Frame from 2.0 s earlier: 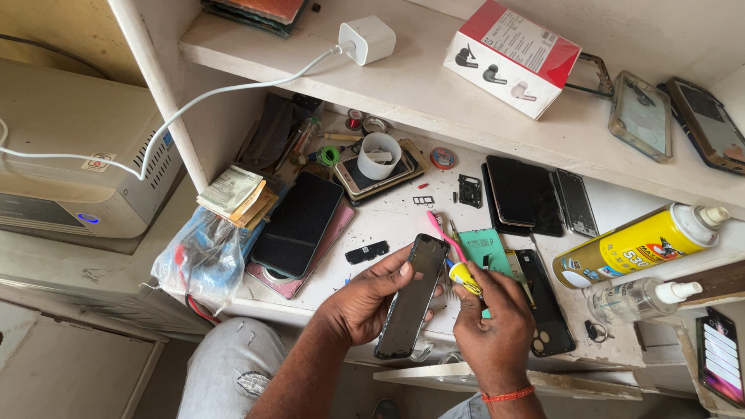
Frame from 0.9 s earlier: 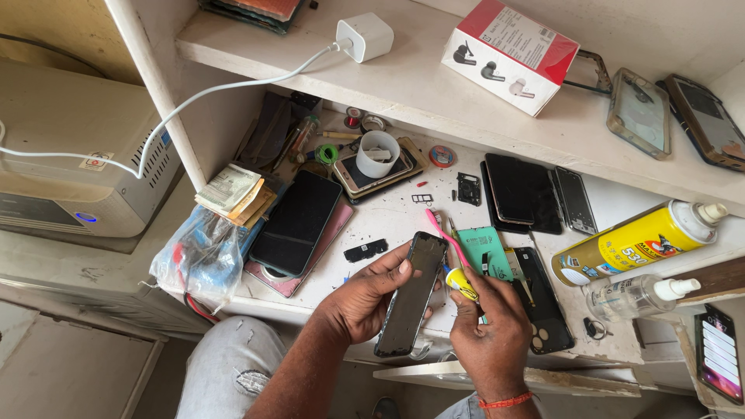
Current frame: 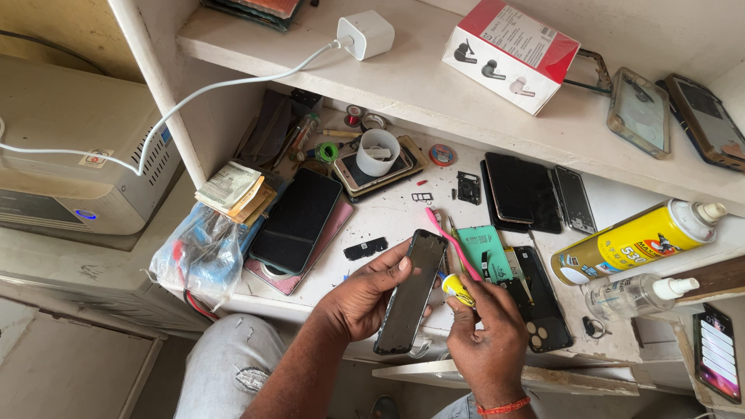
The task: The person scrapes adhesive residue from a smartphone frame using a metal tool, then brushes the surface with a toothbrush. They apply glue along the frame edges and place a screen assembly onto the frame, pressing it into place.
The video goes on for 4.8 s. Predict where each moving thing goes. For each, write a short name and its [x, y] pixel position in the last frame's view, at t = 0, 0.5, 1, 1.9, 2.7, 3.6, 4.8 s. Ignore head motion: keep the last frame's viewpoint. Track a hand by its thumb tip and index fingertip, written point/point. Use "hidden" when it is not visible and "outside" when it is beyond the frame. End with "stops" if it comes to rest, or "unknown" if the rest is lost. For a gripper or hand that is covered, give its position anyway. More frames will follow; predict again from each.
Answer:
yellow glue tube: [458, 290] [456, 295] [455, 298] [454, 305] [450, 309] [446, 315] [442, 324]
right hand: [455, 302]/[463, 274] [453, 304]/[464, 278] [453, 308]/[462, 283] [458, 318]/[461, 289] [451, 320]/[457, 294] [447, 328]/[453, 303] [445, 335]/[447, 308]

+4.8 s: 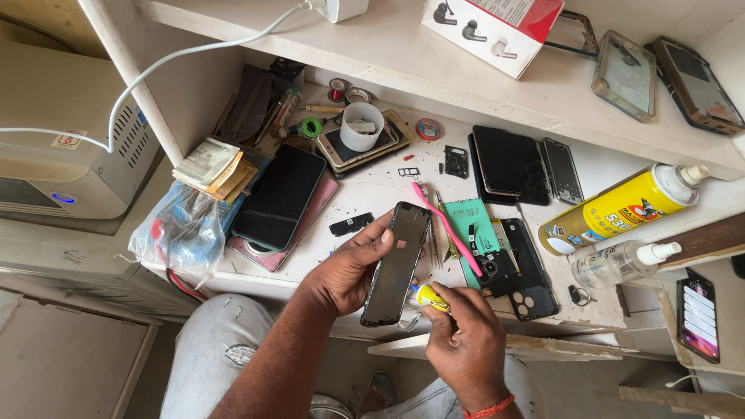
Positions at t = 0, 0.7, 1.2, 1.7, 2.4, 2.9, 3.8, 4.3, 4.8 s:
yellow glue tube: [432, 298] [426, 307] [425, 312] [425, 315] [425, 318] [425, 319] [423, 325] [421, 327] [415, 329]
right hand: [435, 309]/[437, 282] [428, 316]/[430, 293] [427, 322]/[428, 298] [427, 324]/[428, 302] [427, 329]/[427, 305] [428, 330]/[428, 306] [425, 333]/[426, 313] [424, 337]/[423, 316] [418, 338]/[416, 317]

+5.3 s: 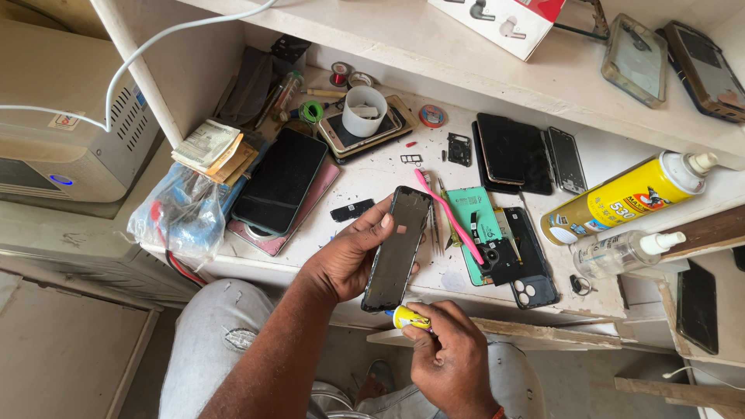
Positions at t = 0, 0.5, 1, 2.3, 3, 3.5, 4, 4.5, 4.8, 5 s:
yellow glue tube: [410, 319] [405, 319] [401, 319] [400, 312] [401, 307] [403, 303] [403, 299] [405, 294] [405, 290] [404, 286]
left hand: [386, 218]/[402, 196] [387, 218]/[404, 196] [387, 217]/[404, 195] [388, 216]/[404, 196] [388, 216]/[404, 196] [387, 217]/[404, 196] [387, 216]/[405, 196] [385, 218]/[401, 196] [384, 214]/[402, 195] [371, 202]/[405, 206]
right hand: [412, 326]/[410, 304] [406, 326]/[407, 305] [401, 328]/[401, 304] [398, 316]/[399, 296] [400, 314]/[400, 291] [403, 311]/[402, 287] [404, 305]/[402, 283] [402, 300]/[403, 279] [401, 297]/[402, 277] [401, 292]/[401, 273]

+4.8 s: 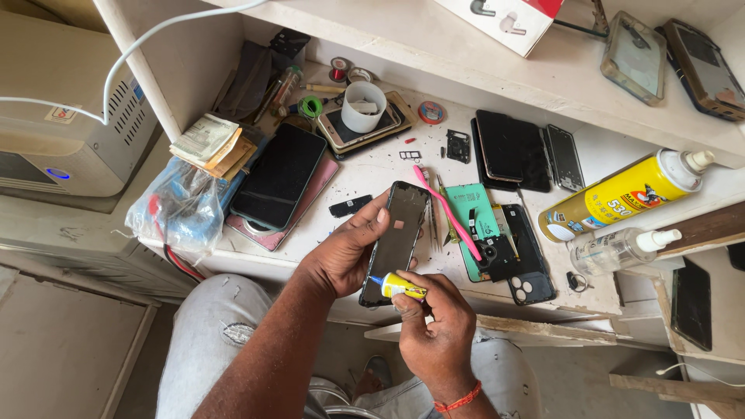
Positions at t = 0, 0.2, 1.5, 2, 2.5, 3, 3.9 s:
yellow glue tube: [403, 286] [402, 282] [395, 261] [396, 256] [398, 251] [400, 247] [404, 235]
left hand: [382, 210]/[401, 191] [369, 198]/[403, 203] [365, 193]/[409, 214] stops
right hand: [399, 293]/[400, 273] [399, 288]/[399, 269] [393, 267]/[391, 247] [394, 263]/[393, 243] [395, 257]/[395, 239] [398, 253]/[397, 234] [404, 243]/[403, 222]

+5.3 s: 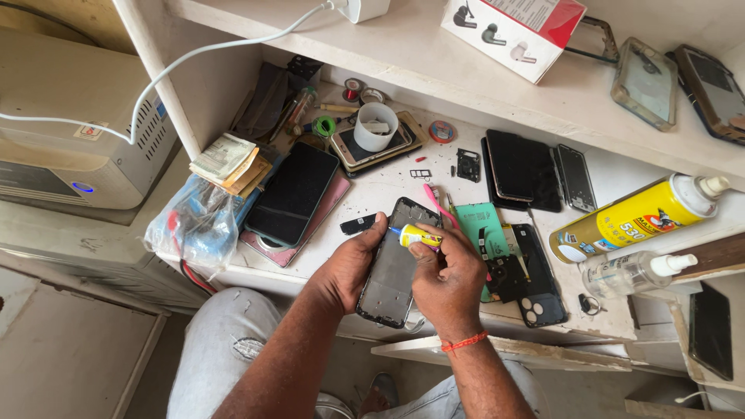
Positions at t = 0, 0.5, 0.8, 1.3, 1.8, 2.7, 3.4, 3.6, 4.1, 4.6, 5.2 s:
black smartphone frame: [398, 263] [398, 263] [398, 263] [397, 263] [397, 264] [396, 264] [395, 264] [394, 264] [397, 263] [395, 263] [420, 248]
yellow glue tube: [420, 237] [421, 232] [422, 229] [423, 224] [425, 225] [425, 222] [435, 210] [439, 213] [461, 225] [438, 209] [489, 252]
left hand: [379, 214]/[416, 238] [380, 216]/[413, 238] [379, 216]/[413, 239] [380, 216]/[415, 239] [380, 214]/[418, 240] [380, 214]/[417, 237] [382, 215]/[422, 240] [380, 214]/[421, 240] [380, 214]/[423, 235] [378, 213]/[419, 237] [394, 207]/[408, 211]
right hand: [418, 245]/[418, 226] [421, 241]/[421, 222] [421, 237]/[421, 218] [423, 232]/[421, 214] [426, 233]/[425, 215] [426, 232]/[423, 213] [434, 217]/[434, 200] [438, 221]/[440, 206] [455, 232]/[459, 218] [431, 220]/[435, 207] [485, 260]/[490, 241]

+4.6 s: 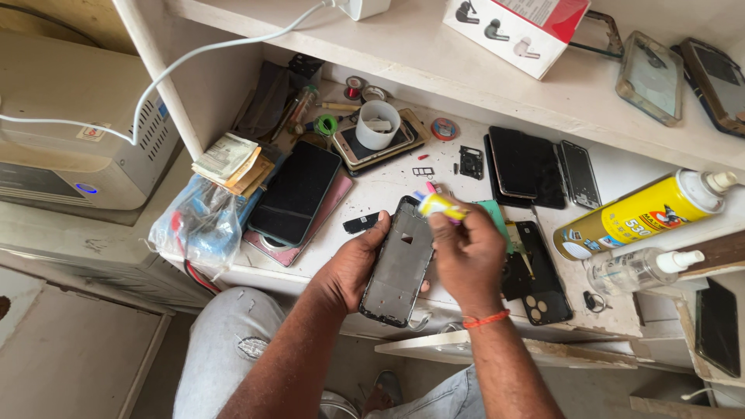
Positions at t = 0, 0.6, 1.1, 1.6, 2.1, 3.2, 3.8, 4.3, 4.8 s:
black smartphone frame: [398, 262] [423, 246] [422, 253] stops
yellow glue tube: [441, 207] [492, 249] [443, 245] [321, 236] [335, 238] [356, 236] [359, 237] [364, 237] [343, 120]
small blue glue cap: hidden [343, 252] [343, 252] [365, 255] [370, 223] [395, 213] [387, 226] [387, 211] hidden
left hand: [381, 211]/[422, 235] [396, 205]/[411, 209] [391, 209]/[388, 197] [321, 232]/[337, 237] [330, 224]/[346, 231] [362, 230]/[375, 228] [367, 233]/[377, 230] [346, 224]/[368, 225] [366, 132]/[321, 107]
right hand: [434, 218]/[438, 204] [489, 258]/[493, 238] [443, 258]/[455, 241] [365, 268]/[369, 238] [384, 230]/[374, 222] [406, 212]/[402, 205] [389, 227]/[392, 222] [407, 222]/[399, 232] [430, 258]/[430, 259]

